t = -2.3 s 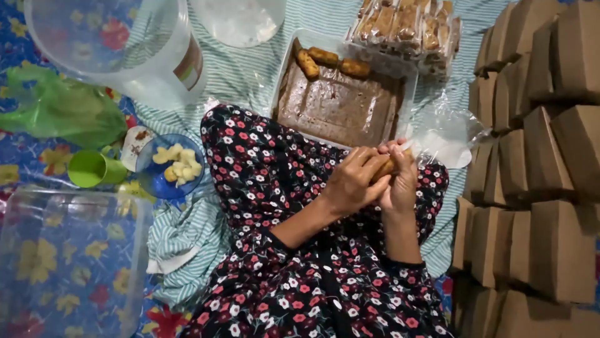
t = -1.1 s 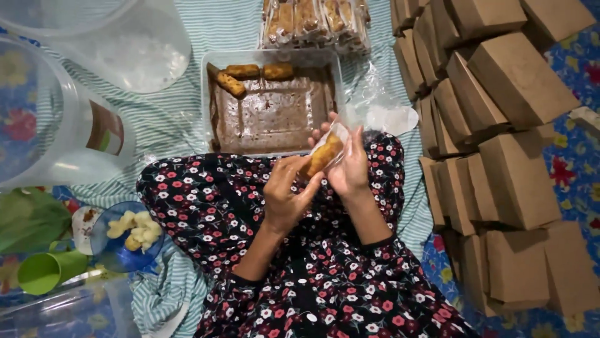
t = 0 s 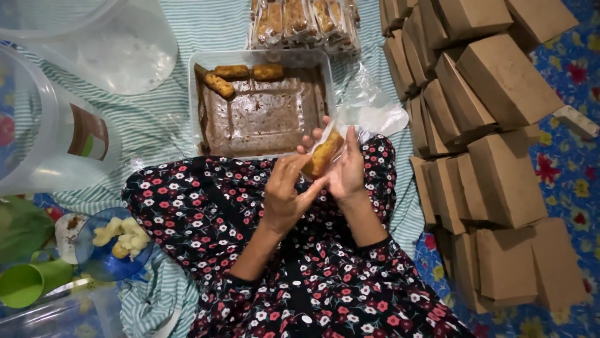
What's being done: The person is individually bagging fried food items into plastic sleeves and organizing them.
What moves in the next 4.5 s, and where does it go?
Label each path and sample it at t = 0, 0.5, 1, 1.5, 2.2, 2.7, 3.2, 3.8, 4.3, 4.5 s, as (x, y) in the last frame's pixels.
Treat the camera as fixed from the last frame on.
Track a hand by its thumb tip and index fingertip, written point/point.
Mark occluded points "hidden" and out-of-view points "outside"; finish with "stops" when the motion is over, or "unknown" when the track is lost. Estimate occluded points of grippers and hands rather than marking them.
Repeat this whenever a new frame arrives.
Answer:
fried roll with paper liner in a clear plastic sleeve: (324, 153) (318, 166) (316, 167) (314, 168) (311, 172) (312, 171) (317, 151) (317, 143) (316, 132) (314, 122)
left hand: (326, 177)/(311, 156) (313, 159)/(314, 142) (306, 154)/(312, 149) (304, 157)/(302, 153) (306, 156)/(304, 159) (306, 161)/(309, 159) (317, 181)/(297, 160) (313, 173)/(299, 160) (308, 162)/(296, 153) (302, 155)/(292, 146)
right hand: (355, 128)/(326, 117) (344, 132)/(307, 128) (336, 131)/(301, 133) (337, 131)/(303, 134) (334, 134)/(299, 137) (336, 134)/(301, 135) (330, 128)/(320, 114) (310, 133)/(313, 110) (298, 136)/(302, 111) (291, 137)/(300, 104)

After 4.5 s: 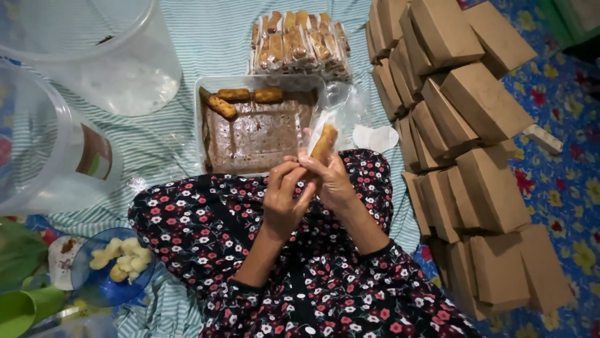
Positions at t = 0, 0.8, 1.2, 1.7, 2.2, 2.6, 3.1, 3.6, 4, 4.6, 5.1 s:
fried roll with paper liner in a clear plastic sleeve: (323, 146) (311, 142) (318, 138) (322, 131) (339, 142) (361, 173) (353, 189) (343, 182) (348, 177) (342, 166) (330, 172)
left hand: (314, 176)/(306, 167) (301, 172)/(292, 164) (309, 167)/(293, 159) (310, 161)/(297, 168) (313, 162)/(313, 181) (348, 206)/(340, 205) (332, 286)/(328, 276) outside (139, 264)/(147, 261) (194, 251)/(185, 238) (159, 299)/(150, 304)
right hand: (302, 159)/(308, 131) (318, 123)/(313, 104) (315, 129)/(312, 112) (308, 145)/(309, 132) (318, 158)/(321, 151) (341, 186)/(337, 180) (342, 209)/(335, 209) (334, 195)/(326, 189) (340, 185)/(331, 184) (338, 171)/(327, 170) (327, 179)/(315, 179)

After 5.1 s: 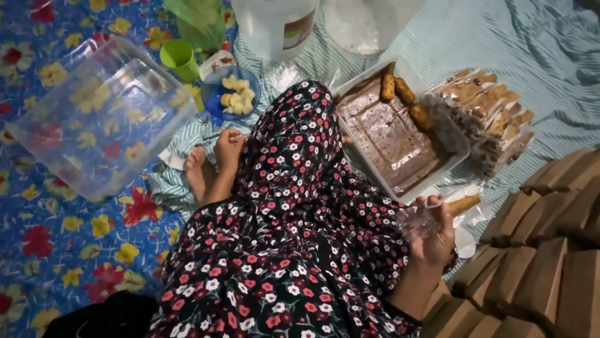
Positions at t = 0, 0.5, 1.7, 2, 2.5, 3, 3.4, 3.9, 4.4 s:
fried roll with paper liner in a clear plastic sleeve: (459, 205) (452, 218) (380, 169) (380, 172) (382, 171) (383, 171) (382, 180) (388, 184) (391, 184)
left hand: (245, 137)/(239, 133) (300, 106)/(288, 106) (389, 144)/(396, 142) (388, 146)/(387, 150) (386, 144)/(380, 151) (387, 147)/(385, 150) (393, 153)/(398, 150) (398, 167)/(401, 165) (384, 152)/(394, 146)
right hand: (450, 206)/(442, 195) (439, 218)/(436, 210) (369, 187)/(367, 172) (382, 184)/(377, 173) (401, 177)/(400, 181) (386, 184)/(394, 175) (389, 194)/(396, 183) (394, 198)/(401, 189) (399, 196)/(407, 188)

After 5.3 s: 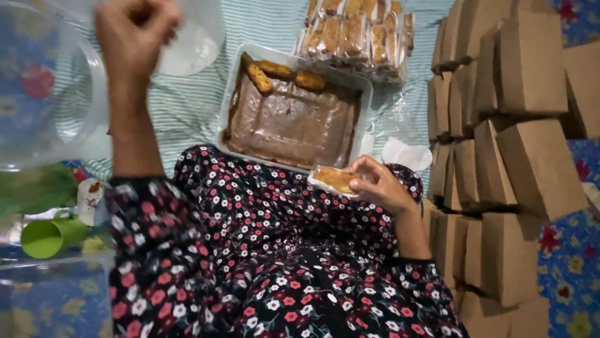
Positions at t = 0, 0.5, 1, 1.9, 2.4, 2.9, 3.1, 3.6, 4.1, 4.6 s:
fried roll with paper liner in a clear plastic sleeve: (336, 180) (336, 182) (335, 178) (339, 203) (334, 205) (330, 204) (328, 202) (325, 198) stops
right hand: (351, 186)/(353, 173) (349, 185)/(354, 173) (350, 182)/(354, 170) (350, 210)/(350, 194) (353, 198)/(361, 200) (343, 199)/(350, 202) (342, 196)/(348, 198) (344, 187)/(351, 190) (346, 196)/(352, 205) (356, 191)/(360, 194)

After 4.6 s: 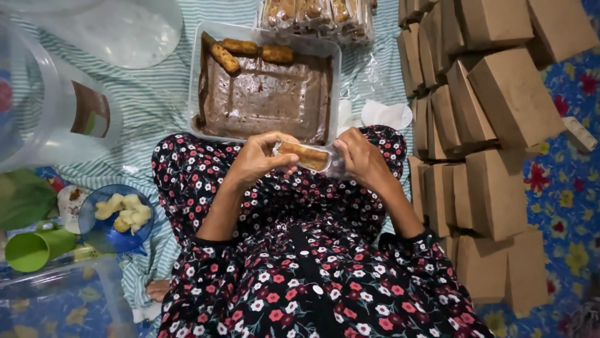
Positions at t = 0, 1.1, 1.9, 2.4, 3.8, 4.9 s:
fried roll with paper liner in a clear plastic sleeve: (304, 156) (329, 122) (344, 108) (354, 103) (308, 138) outside
left hand: (297, 159)/(297, 142) (311, 151)/(303, 130) (314, 137)/(307, 123) (297, 138)/(296, 138) (310, 160)/(308, 151) (291, 13)/(286, 6)
right hand: (336, 144)/(341, 149) (322, 120)/(320, 119) (343, 101)/(343, 101) (353, 97)/(354, 96) (306, 141)/(301, 129) (381, 126)/(360, 118)

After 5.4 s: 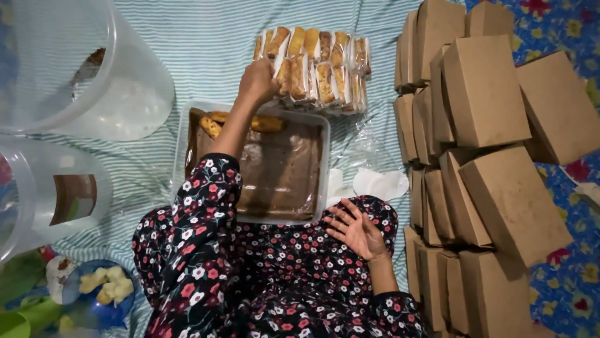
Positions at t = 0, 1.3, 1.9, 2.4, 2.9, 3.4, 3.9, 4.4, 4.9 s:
fried roll with paper liner in a clear plastic sleeve: (282, 76) (259, 87) stops
white oval paper liner: (389, 184) (389, 184) (389, 184) (389, 184) (381, 189) (384, 188) (345, 173) (295, 190) (274, 175)
left hand: (274, 85)/(272, 82) (300, 226)/(302, 197) (248, 268)/(262, 204) (239, 197)/(237, 195) (244, 206)/(244, 200) (242, 205)/(242, 201) (284, 219)/(280, 206) (276, 206)/(269, 196) (262, 187)/(249, 173)
right hand: (364, 215)/(342, 200) (308, 204)/(265, 191) (294, 192)/(277, 167) (358, 201)/(354, 185) (383, 189)/(382, 181) (391, 188)/(395, 187) (355, 192)/(358, 190) (309, 210)/(313, 204) (304, 188)/(306, 181)

